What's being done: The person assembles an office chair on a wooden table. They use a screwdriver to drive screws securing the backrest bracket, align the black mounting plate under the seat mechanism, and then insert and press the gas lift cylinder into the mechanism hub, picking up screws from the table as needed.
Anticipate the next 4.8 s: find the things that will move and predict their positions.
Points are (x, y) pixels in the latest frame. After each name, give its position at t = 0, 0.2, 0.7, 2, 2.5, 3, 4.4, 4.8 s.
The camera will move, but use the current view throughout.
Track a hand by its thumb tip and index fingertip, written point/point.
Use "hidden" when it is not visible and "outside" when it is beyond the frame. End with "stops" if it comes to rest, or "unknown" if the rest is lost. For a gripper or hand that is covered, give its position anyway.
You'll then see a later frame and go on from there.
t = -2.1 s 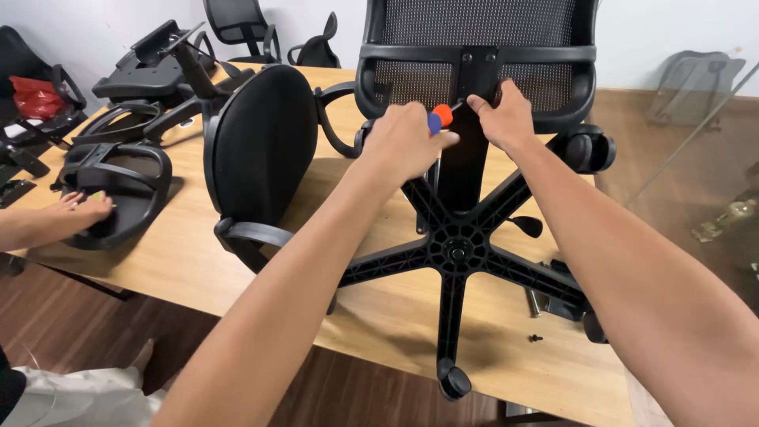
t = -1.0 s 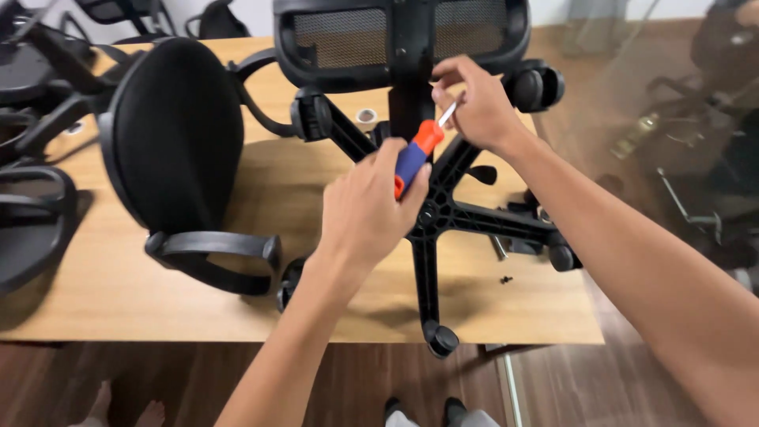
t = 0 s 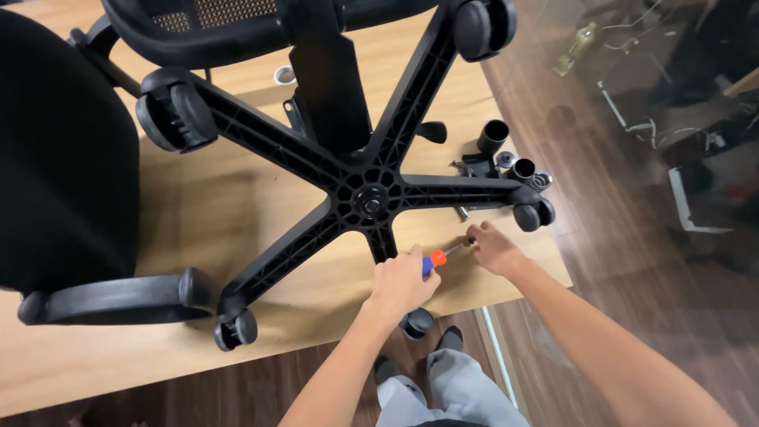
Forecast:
orange and blue screwdriver: (436, 259) (437, 255) (416, 226) (209, 29) (216, 21) (233, 14) (320, 33) (347, 25)
small black screw: (471, 241) (470, 245) hidden outside outside outside outside outside
left hand: (432, 273)/(416, 263) (433, 269)/(418, 258) (414, 241)/(397, 230) (216, 49)/(181, 13) (233, 39)/(191, 0) (264, 39)/outside (346, 108)/outside (386, 45)/(330, 3)
right hand: (475, 252)/(469, 234) (475, 247)/(468, 242) (442, 241)/(439, 230) (327, 10)/outside (322, 10)/outside (323, 3)/outside (331, 14)/outside (331, 8)/(348, 1)

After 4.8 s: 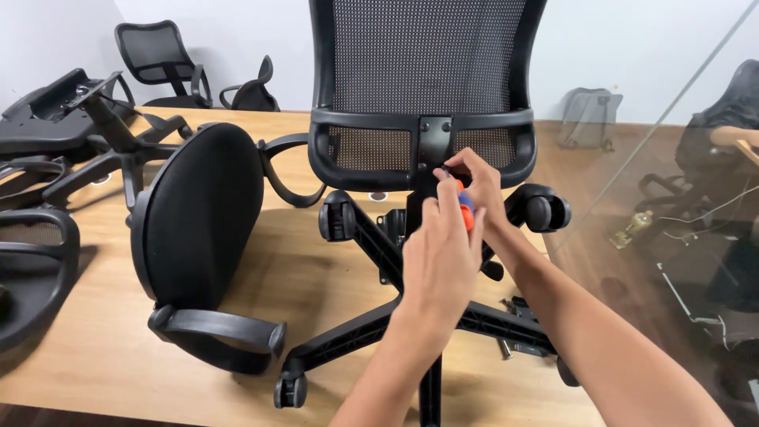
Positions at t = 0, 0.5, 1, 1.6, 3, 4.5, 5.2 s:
orange and blue screwdriver: (460, 198) (460, 199) (470, 202) (456, 199) (449, 198) (447, 189) (451, 183)
left hand: (482, 214)/(453, 185) (488, 224)/(483, 190) (493, 224)/(490, 184) (481, 222)/(445, 197) (460, 219)/(435, 199) (464, 222)/(465, 169) (447, 205)/(452, 175)
right hand: (440, 172)/(452, 170) (434, 178)/(461, 157) (439, 184)/(453, 148) stops

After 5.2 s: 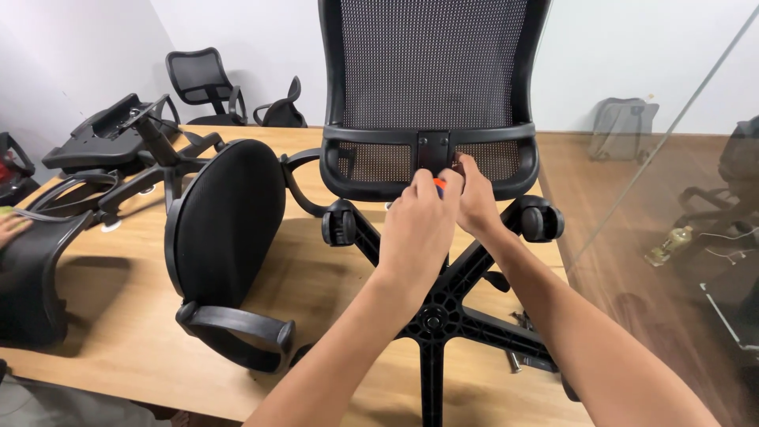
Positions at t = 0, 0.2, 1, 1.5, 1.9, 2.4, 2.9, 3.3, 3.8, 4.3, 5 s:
orange and blue screwdriver: (439, 185) (456, 201) (437, 190) (426, 189) (446, 195) (437, 190) (449, 197) (448, 200) (439, 194) (439, 193) (444, 198)
left hand: (436, 206)/(439, 177) (462, 225)/(477, 213) (430, 216)/(450, 175) (443, 220)/(433, 170) (434, 225)/(465, 176) (428, 216)/(451, 178) (436, 223)/(463, 181) (438, 220)/(465, 181) (429, 222)/(444, 191) (431, 220)/(445, 190) (431, 222)/(463, 184)

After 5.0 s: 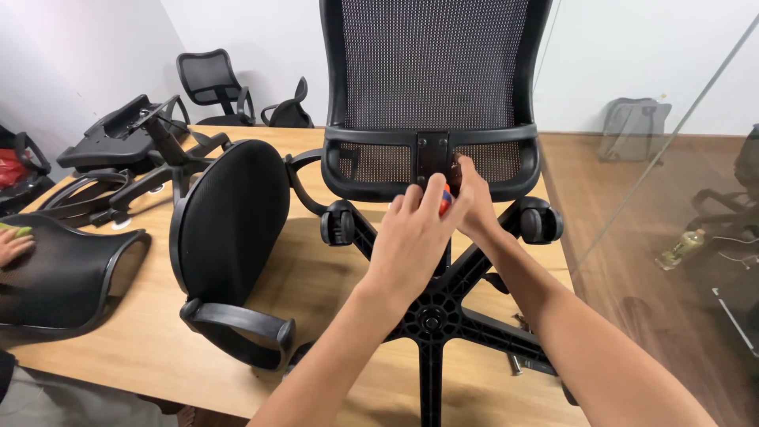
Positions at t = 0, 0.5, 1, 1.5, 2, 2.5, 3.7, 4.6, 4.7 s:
orange and blue screwdriver: (446, 198) (440, 198) (430, 190) (419, 190) (428, 188) (438, 189) (424, 190) (434, 215) (431, 215)
left hand: (432, 222)/(464, 184) (432, 222)/(462, 183) (432, 213)/(442, 171) (435, 203)/(425, 161) (452, 223)/(442, 170) (439, 224)/(462, 175) (426, 217)/(436, 179) (439, 253)/(437, 237) (439, 249)/(435, 233)
right hand: (437, 193)/(454, 155) (432, 196)/(452, 155) (436, 188)/(449, 157) (434, 193)/(446, 157) (444, 172)/(450, 159) (426, 196)/(445, 156) (435, 185)/(444, 158) (432, 194)/(447, 159) (432, 194)/(446, 158)

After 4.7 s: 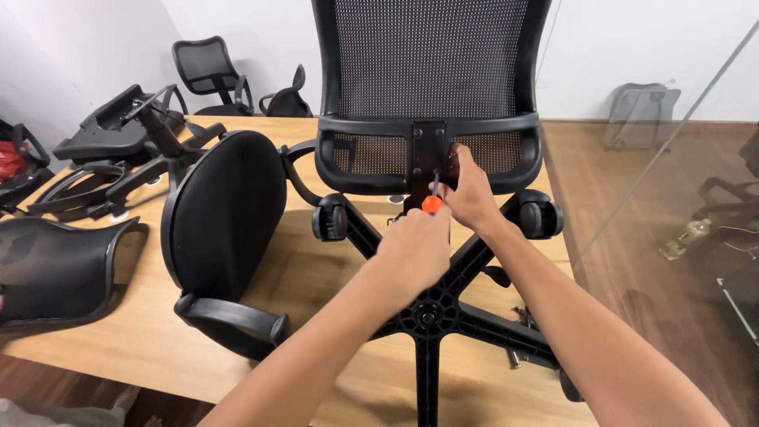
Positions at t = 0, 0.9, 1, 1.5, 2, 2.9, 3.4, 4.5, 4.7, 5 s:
orange and blue screwdriver: (432, 206) (435, 211) (435, 214) (451, 283) (486, 380) (482, 374) stops
black plastic bracket cover: (531, 339) (531, 339) (531, 339) (531, 339) (531, 339) (531, 339) (555, 261) (545, 250) (541, 254) (531, 261)
left hand: (440, 241)/(436, 225) (443, 214)/(443, 248) (444, 218)/(444, 236) (457, 298)/(458, 294) (483, 390)/(477, 378) (489, 358)/(485, 353) (539, 265)/(534, 268) (522, 274)/(520, 273) (522, 274)/(522, 276) (515, 272)/(515, 273)
right hand: (432, 185)/(447, 148) (436, 185)/(448, 146) (436, 186)/(449, 147) (473, 221)/(467, 194) (529, 348)/(520, 336) (558, 306)/(550, 301) (539, 290)/(542, 294) (542, 274)/(541, 274) (546, 279)/(541, 279) (547, 289)/(536, 284)

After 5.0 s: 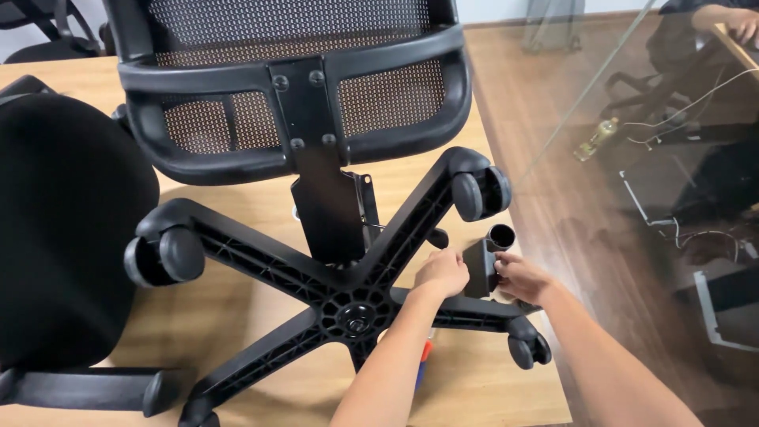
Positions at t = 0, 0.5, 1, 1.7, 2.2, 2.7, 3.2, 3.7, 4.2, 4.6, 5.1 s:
black plastic bracket cover: (478, 268) (474, 254) (495, 245) hidden hidden hidden hidden hidden hidden hidden hidden
left hand: (458, 262)/(459, 260) (459, 262)/(457, 260) (472, 242)/(468, 254) (643, 251)/(607, 217) (346, 235)/(330, 187) (298, 189)/(274, 160) (300, 178)/(271, 153) (291, 148)/(282, 135) (283, 137)/(282, 128) (273, 128)/(277, 127) (284, 159)/(264, 140)
right hand: (495, 264)/(483, 257) (492, 258)/(478, 250) (509, 237)/(497, 231) outside/(709, 124) (413, 171)/(390, 156) (334, 177)/(344, 125) (332, 170)/(341, 137) (325, 155)/(329, 129) (333, 139)/(342, 121) (335, 138)/(342, 120) (338, 139)/(346, 126)

